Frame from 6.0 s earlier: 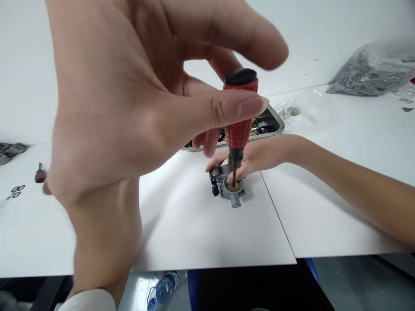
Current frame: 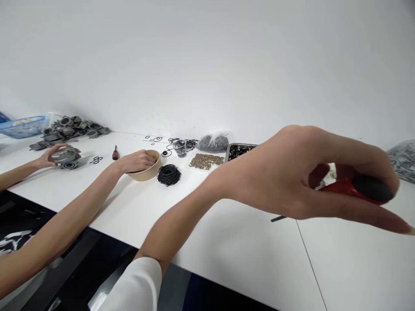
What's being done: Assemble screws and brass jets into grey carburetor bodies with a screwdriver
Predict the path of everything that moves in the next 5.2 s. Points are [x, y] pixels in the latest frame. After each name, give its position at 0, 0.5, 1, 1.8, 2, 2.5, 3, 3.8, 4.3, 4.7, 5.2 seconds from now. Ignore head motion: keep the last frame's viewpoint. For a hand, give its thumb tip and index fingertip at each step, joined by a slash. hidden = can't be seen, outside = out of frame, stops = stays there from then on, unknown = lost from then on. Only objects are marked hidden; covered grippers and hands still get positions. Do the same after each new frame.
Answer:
red-handled screwdriver: [337, 190] [347, 187] [327, 149] [279, 139] [279, 139] [281, 140] [278, 138] [280, 140] [289, 139] [283, 141] [284, 143]
left hand: [396, 225]/[373, 213] outside/[381, 206] [408, 151]/[389, 152] [285, 139]/[290, 136] [284, 140]/[288, 138] [287, 140]/[290, 136] [283, 138]/[285, 135] [284, 137]/[286, 134] [289, 135]/[296, 132] [285, 138]/[292, 135] [285, 140]/[292, 137]

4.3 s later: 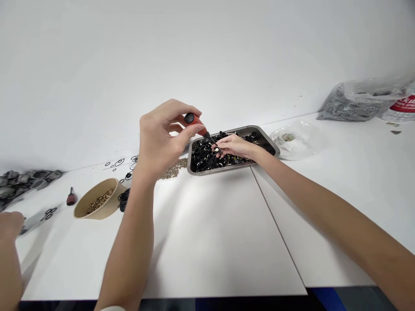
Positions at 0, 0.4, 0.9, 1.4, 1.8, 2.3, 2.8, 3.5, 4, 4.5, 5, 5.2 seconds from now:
red-handled screwdriver: [203, 131] [204, 134] [206, 135] [208, 135] [206, 143] [204, 159] [199, 164] [189, 157] [200, 167] [201, 169] [200, 173] [201, 173]
brass shaft: hidden hidden hidden hidden hidden hidden hidden [191, 155] [219, 200] [219, 200] [216, 209] [217, 198]
left hand: [201, 127]/[205, 122] [205, 130]/[209, 125] [206, 132]/[210, 126] [209, 136]/[213, 130] [201, 144]/[205, 140] [205, 164]/[201, 165] [199, 167]/[195, 173] [197, 163]/[188, 174] [209, 168]/[209, 176] [210, 169]/[208, 177] [209, 172]/[202, 186] [211, 172]/[202, 187]
right hand: [216, 146]/[214, 149] [215, 147]/[214, 150] [215, 147]/[214, 150] [216, 143]/[214, 146] [221, 143]/[215, 138] [220, 148]/[213, 144] [221, 140]/[212, 142] [215, 145]/[213, 151] [217, 148]/[214, 153] [217, 153]/[218, 157] [228, 211]/[221, 213] [227, 209]/[221, 210]

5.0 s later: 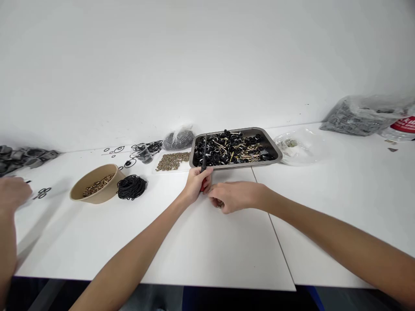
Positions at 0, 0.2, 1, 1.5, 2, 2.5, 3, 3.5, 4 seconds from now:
red-handled screwdriver: [204, 168] [205, 168] [211, 171] [212, 172] [212, 173] [212, 173] [211, 172] [200, 165] [204, 167]
brass shaft: [219, 203] [221, 193] [229, 156] [229, 158] [226, 164] [225, 166] [227, 150] [226, 166] [223, 175]
shaft with black plastic lever: hidden hidden hidden hidden [224, 168] [222, 170] [229, 142] [225, 157] [224, 169]
left hand: [213, 167]/[205, 180] [215, 168]/[205, 181] [221, 177]/[206, 187] [221, 177]/[207, 188] [222, 178]/[207, 188] [222, 177]/[209, 186] [222, 174]/[208, 185] [214, 165]/[211, 162] [218, 170]/[215, 168]
right hand: [227, 207]/[221, 208] [227, 205]/[221, 206] [231, 150]/[226, 147] [228, 157]/[226, 152] [227, 167]/[223, 162] [224, 169]/[220, 162] [230, 145]/[226, 140] [226, 162]/[220, 157] [222, 168]/[218, 168]

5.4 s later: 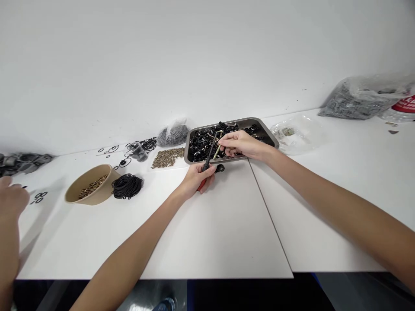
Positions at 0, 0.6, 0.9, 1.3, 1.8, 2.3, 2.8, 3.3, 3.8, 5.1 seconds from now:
red-handled screwdriver: [206, 168] [206, 169] [206, 169] [206, 171] [207, 171] [208, 170] [206, 172] [207, 179] [203, 175] [204, 176]
brass shaft: [217, 151] [217, 160] hidden hidden hidden hidden [217, 140] stops
left hand: [216, 166]/[213, 173] [216, 166]/[215, 173] [217, 166]/[215, 173] [218, 168]/[217, 172] [219, 171]/[215, 173] [218, 167]/[216, 174] [217, 168]/[212, 177] [142, 173]/[143, 168] [144, 190]/[148, 193] unknown
right hand: [217, 144]/[220, 147] [213, 156]/[215, 156] [216, 162]/[218, 163] [224, 174]/[217, 165] [227, 173]/[224, 171] [223, 171]/[220, 170] [219, 157]/[221, 156] stops

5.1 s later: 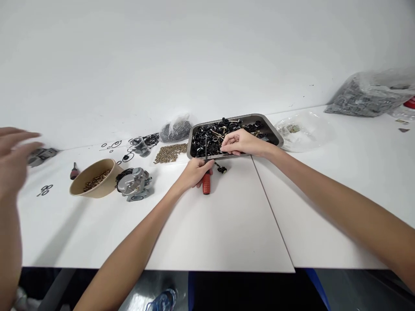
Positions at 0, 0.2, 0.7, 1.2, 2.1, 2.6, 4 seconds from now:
red-handled screwdriver: [207, 171] [207, 171] [200, 188] stops
grey carburetor body: [136, 184] [136, 184] [136, 184] [141, 185] [205, 175] [183, 188] [250, 189]
right hand: [221, 151]/[223, 151] [221, 151]/[223, 150] [223, 149]/[225, 150] [223, 150]/[226, 150] [206, 166]/[202, 157] [205, 172]/[208, 167] [237, 189]/[235, 183]

